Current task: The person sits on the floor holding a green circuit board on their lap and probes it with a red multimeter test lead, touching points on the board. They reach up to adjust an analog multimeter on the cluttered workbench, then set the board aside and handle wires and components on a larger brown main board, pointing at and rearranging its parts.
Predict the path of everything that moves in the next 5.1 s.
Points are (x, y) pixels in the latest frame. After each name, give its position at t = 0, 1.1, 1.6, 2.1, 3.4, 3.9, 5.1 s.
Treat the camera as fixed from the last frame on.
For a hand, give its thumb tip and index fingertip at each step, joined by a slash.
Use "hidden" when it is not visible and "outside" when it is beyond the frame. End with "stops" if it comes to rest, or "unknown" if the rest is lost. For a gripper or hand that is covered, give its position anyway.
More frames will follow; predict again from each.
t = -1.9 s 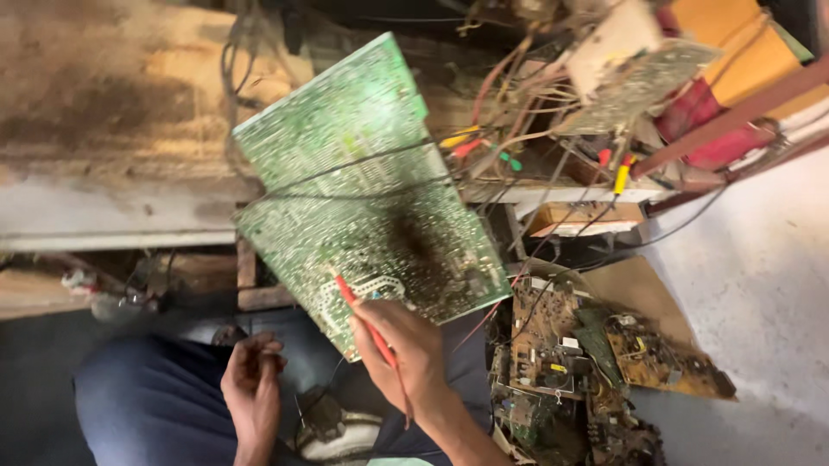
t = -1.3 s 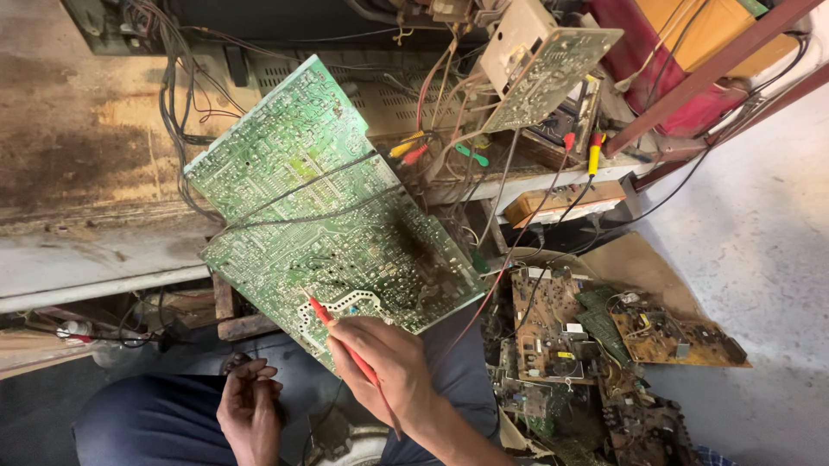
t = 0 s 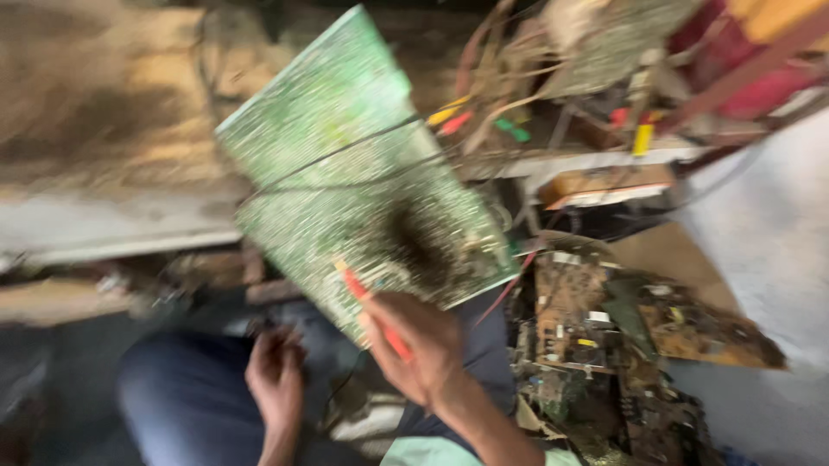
red multimeter test probe: (374, 311) (692, 79) (524, 195) (371, 301) (346, 306) (361, 312) (366, 315)
right hand: (365, 315)/(363, 297) (641, 93)/(651, 90) (604, 92)/(633, 66) (586, 313)/(642, 258) (342, 318)/(333, 300) (363, 334)/(349, 302) (364, 334)/(346, 301)

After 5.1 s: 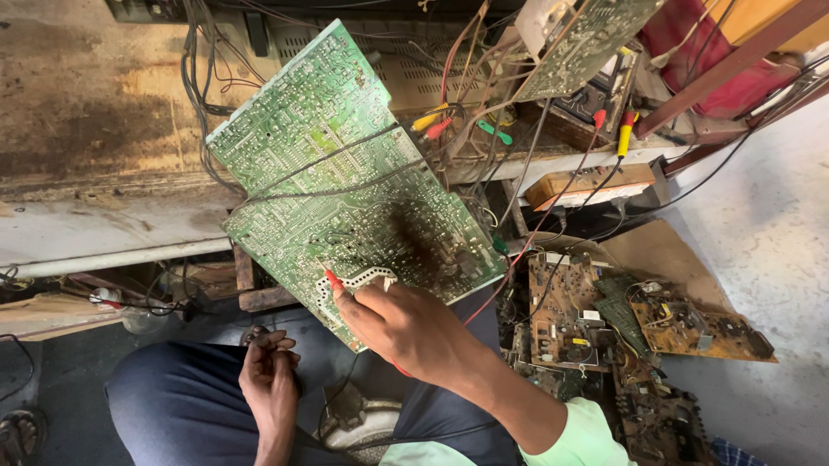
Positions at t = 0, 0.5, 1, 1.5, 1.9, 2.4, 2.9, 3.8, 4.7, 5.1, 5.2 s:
red multimeter test probe: (359, 311) (358, 310) (356, 310) (342, 304) (328, 307) (336, 319) (348, 326) (364, 321) (458, 293) (669, 287) (697, 312)
left hand: (279, 351)/(284, 336) (280, 350)/(284, 336) (279, 350)/(284, 336) (278, 348)/(278, 335) (272, 355)/(256, 331) (269, 357)/(251, 333) (267, 351)/(270, 339) (277, 355)/(281, 340) (272, 353)/(271, 337) (276, 351)/(278, 339) (281, 352)/(284, 339)
right hand: (358, 329)/(340, 298) (356, 328)/(338, 293) (349, 329)/(333, 296) (336, 314)/(329, 300) (323, 314)/(310, 294) (330, 323)/(316, 304) (338, 332)/(323, 306) (357, 334)/(338, 296) (465, 307)/(465, 287) (682, 315)/(682, 298) (710, 341)/(709, 322)

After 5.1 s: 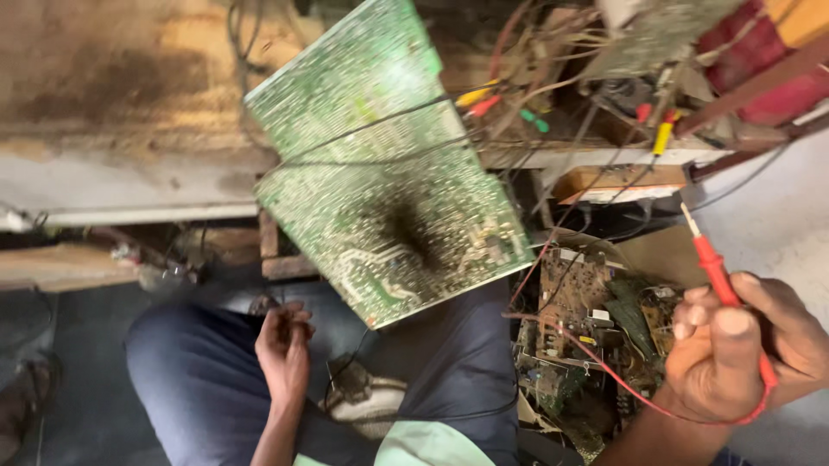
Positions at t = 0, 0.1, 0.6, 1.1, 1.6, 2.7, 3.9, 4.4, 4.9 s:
red multimeter test probe: (723, 287) (753, 316) (560, 376) (404, 367) (366, 364) (301, 283) (313, 279) (319, 285) (315, 276)
left hand: (297, 319)/(299, 307) (302, 320)/(306, 308) (322, 318)/(324, 306) (348, 345)/(333, 331) (377, 352)/(360, 328) (320, 269)/(310, 249) (334, 262)/(322, 243) (344, 262)/(334, 244) (336, 262)/(321, 243)
right hand: (735, 317)/(735, 300) (766, 346)/(765, 327) (539, 388)/(556, 364) (392, 368)/(391, 349) (390, 376)/(381, 363) (471, 271)/(484, 245) (495, 252)/(486, 247) (479, 264)/(484, 249) (476, 259)/(485, 244)

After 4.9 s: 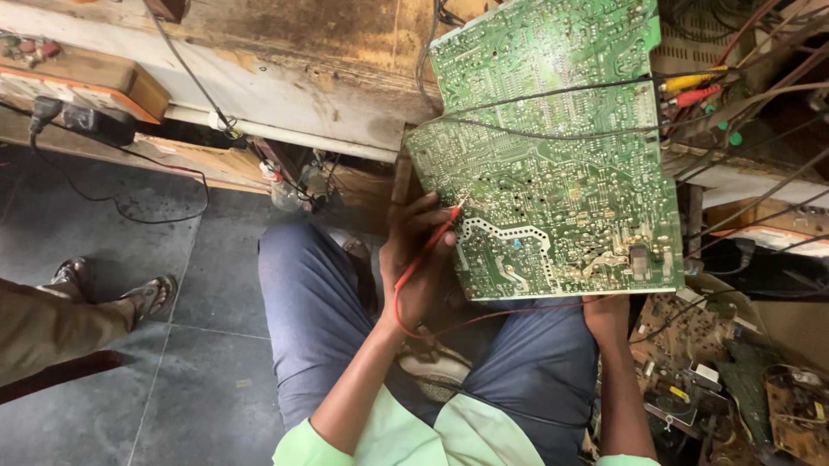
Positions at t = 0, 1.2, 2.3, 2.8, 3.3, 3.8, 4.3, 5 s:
red multimeter test probe: (429, 245) (436, 250) (399, 241) (384, 246) (380, 247) (381, 249) stops
left hand: (452, 237)/(443, 215) (463, 237)/(454, 217) (419, 232)/(416, 209) (405, 239)/(402, 216) (401, 240)/(397, 215) (403, 241)/(401, 216) (407, 245)/(404, 222) (407, 247)/(405, 222)
right hand: (582, 273)/(596, 259) (586, 283)/(592, 273) (574, 265)/(590, 254) stops

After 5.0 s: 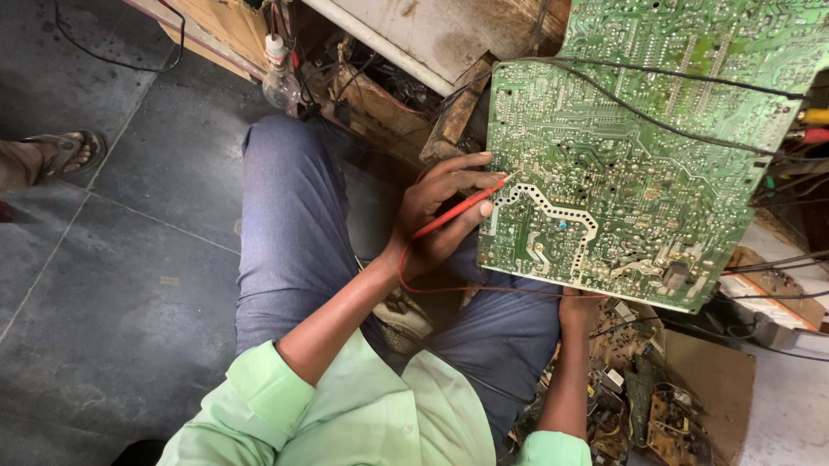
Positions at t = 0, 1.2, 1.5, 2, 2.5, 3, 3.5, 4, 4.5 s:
red multimeter test probe: (460, 207) (470, 210) (469, 210) (473, 210) (480, 213) stops
left hand: (488, 209)/(494, 181) (495, 213)/(500, 186) (495, 214)/(500, 187) (498, 215)/(503, 185) (505, 216)/(513, 190) stops

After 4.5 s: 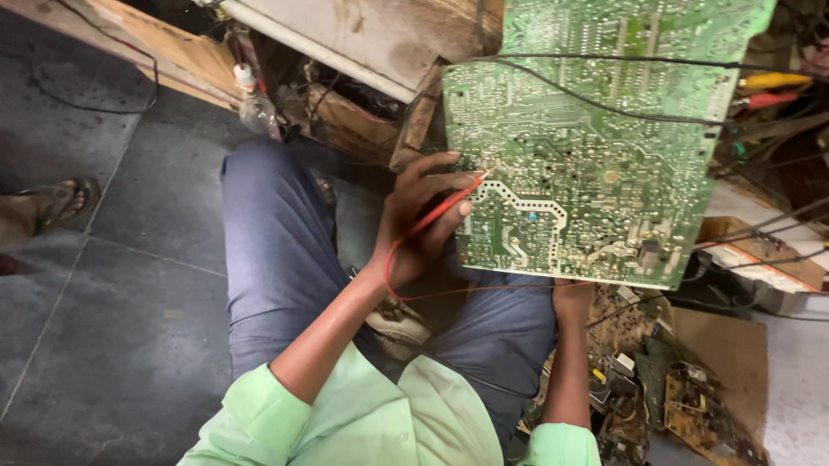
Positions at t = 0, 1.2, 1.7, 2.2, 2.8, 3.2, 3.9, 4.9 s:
red multimeter test probe: (442, 207) (445, 219) (450, 206) (449, 207) (449, 214) (451, 215) (448, 207) (456, 192)
left hand: (469, 207)/(471, 180) (478, 214)/(476, 191) (475, 208)/(472, 184) (475, 205)/(473, 180) (481, 210)/(477, 186) (483, 212)/(478, 189) (475, 208)/(470, 181) (474, 183)/(470, 160)
right hand: (559, 256)/(574, 251) (568, 260)/(575, 251) (562, 257)/(576, 247) (559, 257)/(577, 249) (567, 259)/(566, 253) (567, 261)/(572, 252) (563, 258)/(573, 251) (573, 221)/(591, 212)

